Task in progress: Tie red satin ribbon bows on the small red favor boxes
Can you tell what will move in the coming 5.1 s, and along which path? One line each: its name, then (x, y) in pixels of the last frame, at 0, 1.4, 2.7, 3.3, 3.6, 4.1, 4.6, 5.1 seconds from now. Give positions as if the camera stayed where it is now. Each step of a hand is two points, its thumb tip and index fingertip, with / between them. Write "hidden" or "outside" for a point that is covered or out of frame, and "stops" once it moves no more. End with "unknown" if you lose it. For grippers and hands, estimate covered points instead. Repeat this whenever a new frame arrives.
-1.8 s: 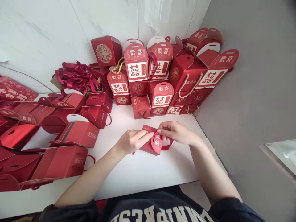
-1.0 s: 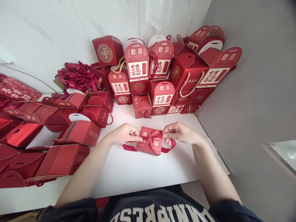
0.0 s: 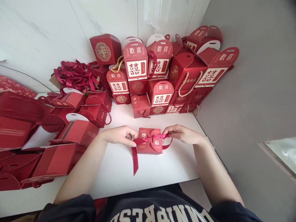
left hand: (136, 148)/(132, 145) (147, 143)/(147, 140) (150, 139)/(149, 139) (151, 140)/(145, 137) (151, 140)/(146, 137) (150, 137)/(147, 137) (147, 137)/(151, 139) (147, 137)/(149, 139)
right hand: (166, 135)/(164, 139) (169, 145)/(168, 146) (155, 136)/(152, 136) (154, 134)/(154, 136) (151, 141)/(151, 137) (155, 140)/(151, 143) (156, 140)/(154, 143) (153, 137)/(149, 136)

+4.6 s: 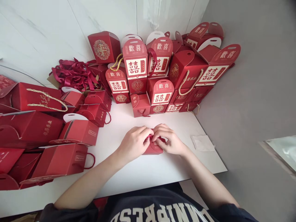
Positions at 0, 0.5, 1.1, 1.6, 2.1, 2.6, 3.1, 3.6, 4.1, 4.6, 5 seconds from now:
small red favor box: (152, 145) (152, 145) (149, 143) (151, 140) (151, 140) (150, 140) (151, 141) (151, 141) (152, 140) (157, 149) (161, 154)
red satin ribbon: (152, 138) (154, 139) (150, 137) (150, 140) (150, 138) (151, 138) (152, 138) (152, 137) (153, 138) (158, 148) (162, 151)
left hand: (147, 137)/(152, 138) (147, 136)/(149, 138) (146, 134)/(144, 137) (140, 138)/(138, 141) (140, 140)/(145, 138) (134, 139)/(142, 141) (138, 136)/(144, 138) (136, 137)/(145, 138) (140, 137)/(142, 138) (150, 150)/(148, 153) (157, 159)/(151, 162)
right hand: (157, 139)/(154, 142) (153, 137)/(149, 135) (155, 137)/(150, 136) (166, 137)/(166, 137) (161, 138)/(157, 133) (161, 138)/(159, 136) (161, 140)/(161, 137) (160, 138)/(158, 138) (162, 138)/(160, 138) (170, 146)/(166, 145) (172, 151)/(166, 149)

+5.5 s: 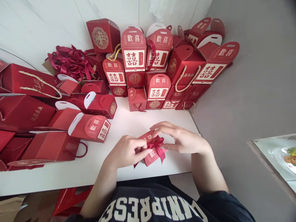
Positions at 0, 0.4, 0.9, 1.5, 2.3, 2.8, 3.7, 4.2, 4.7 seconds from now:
small red favor box: (152, 149) (151, 149) (151, 148) (151, 147) (150, 146) (150, 146) (147, 143) stops
red satin ribbon: (154, 144) (154, 146) (153, 146) (155, 145) (151, 144) (151, 144) (148, 141) stops
left hand: (149, 151)/(139, 154) (148, 151)/(138, 153) (146, 149)/(136, 153) (148, 146)/(137, 150) (147, 151)/(134, 149) (146, 151)/(136, 149) (140, 140)/(131, 148) (141, 137)/(130, 146) (140, 133)/(130, 143)
right hand: (162, 145)/(156, 141) (160, 146)/(159, 146) (160, 143)/(157, 144) (161, 144)/(159, 146) (161, 140)/(161, 141) (158, 144)/(157, 146) (158, 136)/(161, 141) (156, 144)/(157, 146) (159, 145)/(163, 159)

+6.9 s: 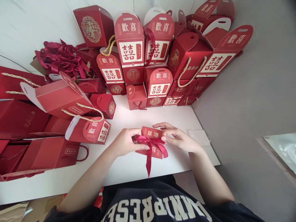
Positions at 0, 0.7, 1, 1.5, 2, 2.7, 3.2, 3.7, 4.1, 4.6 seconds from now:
small red favor box: (151, 142) (151, 142) (152, 143) (154, 141) (151, 141) (151, 142) (152, 143) (152, 142) (153, 142) (152, 136)
left hand: (150, 148)/(141, 143) (144, 142)/(134, 140) (141, 136)/(132, 142) (145, 143)/(134, 146) (145, 135)/(132, 139) (148, 151)/(139, 136) (143, 156)/(141, 165) (138, 154)/(134, 139) (145, 142)/(142, 140) (146, 131)/(141, 134)
right hand: (163, 138)/(165, 145) (165, 138)/(165, 145) (165, 137)/(166, 143) (165, 142)/(164, 141) (165, 139)/(173, 148) (163, 137)/(165, 141) (159, 130)/(162, 138) (167, 123)/(164, 125) (165, 153)/(163, 153) (138, 155)/(134, 144)

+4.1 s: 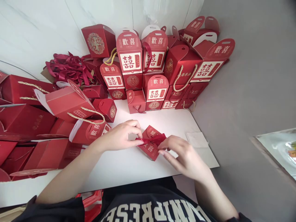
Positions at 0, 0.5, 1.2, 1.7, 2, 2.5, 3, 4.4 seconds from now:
small red favor box: (151, 142) (150, 137) (148, 136) (148, 140) stops
left hand: (143, 142)/(141, 141) (144, 132)/(140, 136) (147, 138)/(132, 137) (148, 138)/(132, 137) (148, 138)/(135, 140) (149, 137)/(137, 139) (152, 140)/(135, 140) (150, 145)/(132, 139)
right hand: (162, 152)/(160, 152) (137, 155)/(133, 145) (141, 161)/(136, 157) (170, 158)/(164, 154) (164, 138)/(167, 140) (161, 155)/(168, 164) (159, 140)/(159, 139) (158, 132)/(160, 135)

